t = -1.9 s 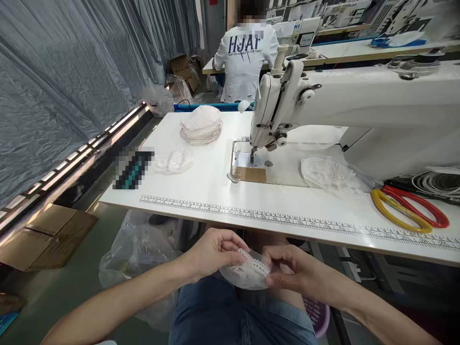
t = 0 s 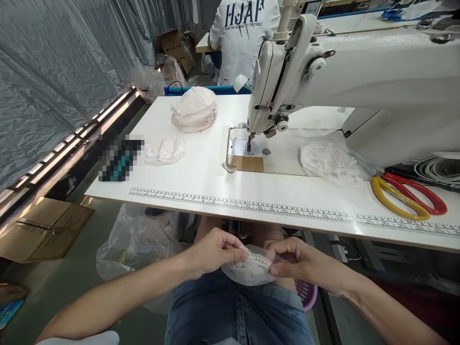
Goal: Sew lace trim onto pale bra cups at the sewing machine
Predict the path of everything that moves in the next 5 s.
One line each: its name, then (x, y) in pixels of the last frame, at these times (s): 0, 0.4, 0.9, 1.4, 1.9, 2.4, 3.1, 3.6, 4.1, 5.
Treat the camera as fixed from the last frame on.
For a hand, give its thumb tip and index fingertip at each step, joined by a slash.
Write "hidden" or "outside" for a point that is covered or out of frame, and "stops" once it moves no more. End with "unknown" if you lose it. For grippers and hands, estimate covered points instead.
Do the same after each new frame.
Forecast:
pale lace bra cup: (249, 266) (245, 261) (244, 254) (245, 262) (248, 258) (245, 249) (237, 234) (233, 175) (237, 168) (242, 161)
left hand: (256, 256)/(251, 260) (249, 250)/(247, 253) (247, 245)/(243, 246) (258, 257)/(252, 257) (250, 261)/(249, 252) (250, 239)/(242, 243) (245, 210)/(240, 215) (248, 159)/(242, 160) (254, 157)/(249, 158) (243, 151)/(246, 155)
right hand: (268, 271)/(266, 276) (257, 265)/(260, 268) (270, 273)/(267, 270) (263, 267)/(261, 269) (254, 255)/(265, 260) (255, 242)/(269, 253) (254, 222)/(266, 235) (273, 161)/(260, 164) (265, 159)/(250, 162) (264, 160)/(248, 162)

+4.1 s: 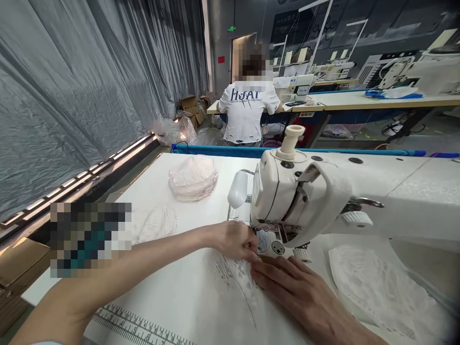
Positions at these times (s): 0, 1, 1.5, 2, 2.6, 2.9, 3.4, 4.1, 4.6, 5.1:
pale lace bra cup: (234, 282) (241, 268) (238, 247) (237, 239) (237, 232) (236, 229) (237, 227) (237, 221) (240, 262) (243, 257)
left hand: (257, 261)/(251, 261) (243, 252)/(247, 257) (238, 239)/(251, 243) unknown
right hand: (274, 282)/(252, 274) (272, 279)/(250, 266) (267, 277)/(252, 260) (266, 279)/(252, 260) (272, 284)/(255, 268) (266, 285)/(254, 265) (264, 286)/(254, 265) (263, 281)/(253, 258) (268, 282)/(259, 260) (265, 276)/(257, 258)

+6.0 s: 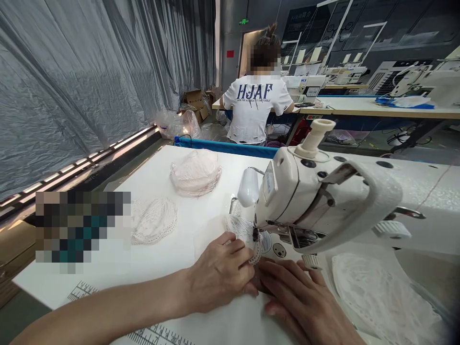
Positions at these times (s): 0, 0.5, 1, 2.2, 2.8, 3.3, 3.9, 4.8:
pale lace bra cup: (237, 236) (236, 233) (235, 232) (235, 223) (224, 239) outside hidden hidden
left hand: (264, 292)/(244, 274) (264, 289)/(255, 262) (263, 282)/(254, 261) (256, 267)/(245, 254) (244, 217)/(240, 215) unknown
right hand: (266, 301)/(257, 280) (261, 303)/(256, 272) (262, 296)/(256, 269) (264, 288)/(259, 257) (273, 282)/(262, 261) unknown

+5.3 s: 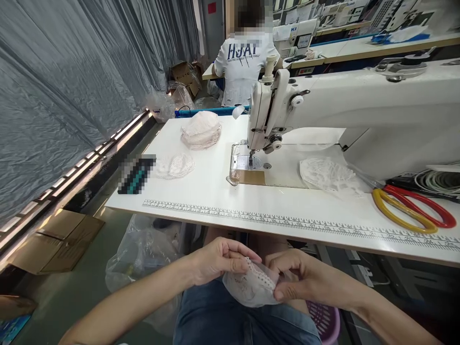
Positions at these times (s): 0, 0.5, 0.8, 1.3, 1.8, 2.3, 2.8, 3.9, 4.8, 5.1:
pale lace bra cup: (252, 284) (256, 285) (259, 285) (254, 291) (255, 272) (254, 274) (255, 283) (246, 291) (248, 290) (240, 269)
left hand: (252, 268)/(258, 260) (262, 279)/(262, 272) (264, 280)/(262, 275) (251, 268)/(249, 272) (238, 243)/(236, 250) (237, 246)/(234, 251) (254, 276)/(249, 269) (245, 257)/(240, 265) (223, 254)/(245, 262) (226, 252)/(238, 246)
right hand: (275, 300)/(277, 302) (272, 296)/(276, 299) (274, 296)/(273, 295) (284, 310)/(275, 305) (279, 293)/(279, 294) (270, 294)/(270, 296) (275, 294)/(272, 297) (268, 310)/(260, 306) (266, 268)/(265, 286) (261, 274)/(255, 282)

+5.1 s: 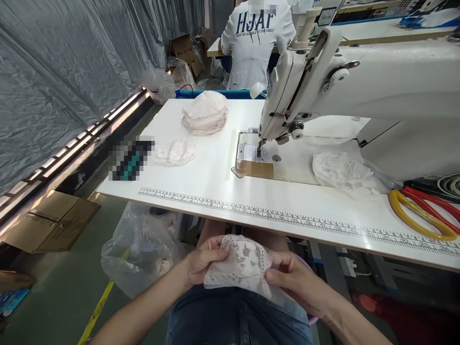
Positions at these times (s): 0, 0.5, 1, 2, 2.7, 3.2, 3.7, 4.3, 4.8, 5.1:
pale lace bra cup: (244, 267) (248, 267) (249, 272) (258, 275) (251, 285) (253, 284) (255, 281) (242, 168) (232, 167) (229, 177)
left hand: (230, 248)/(242, 242) (232, 247)/(247, 248) (256, 292)/(258, 268) (260, 293)/(260, 271) (247, 270)/(235, 269) (250, 274)/(247, 267) (242, 257)/(242, 261) (233, 168)/(242, 175) (239, 162)/(241, 168) (245, 165)/(251, 160)
right hand: (269, 276)/(260, 282) (262, 279)/(263, 290) (260, 283)/(261, 288) (271, 283)/(277, 297) (274, 291)/(278, 300) (274, 302)/(273, 300) (280, 299)/(278, 303) (265, 168)/(254, 172) (266, 176)/(257, 171) (267, 169)/(259, 168)

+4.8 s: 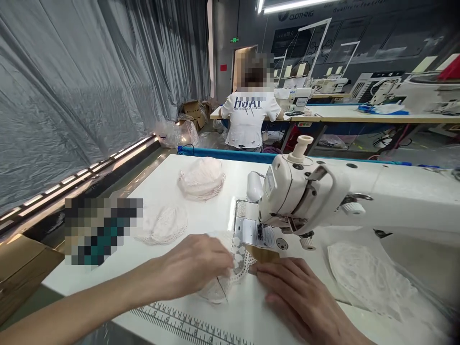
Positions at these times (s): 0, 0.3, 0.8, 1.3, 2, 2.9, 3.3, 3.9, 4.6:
pale lace bra cup: (224, 268) (219, 273) (220, 277) (223, 271) (235, 249) (227, 244) (227, 239) (233, 222) (235, 221)
left hand: (231, 270)/(234, 277) (240, 251)/(248, 242) (254, 264)/(247, 251) (250, 250)/(245, 246) (242, 218)/(243, 227) (255, 247)/(260, 248) (254, 245)/(259, 247) (255, 233)/(252, 239) (258, 242)/(262, 248)
right hand: (269, 289)/(256, 275) (268, 274)/(258, 269) (249, 268)/(259, 267) (262, 263)/(256, 254) (275, 269)/(256, 256) (288, 271)/(268, 265) (283, 275)/(263, 264) (273, 263)/(260, 253) (276, 274)/(264, 265)

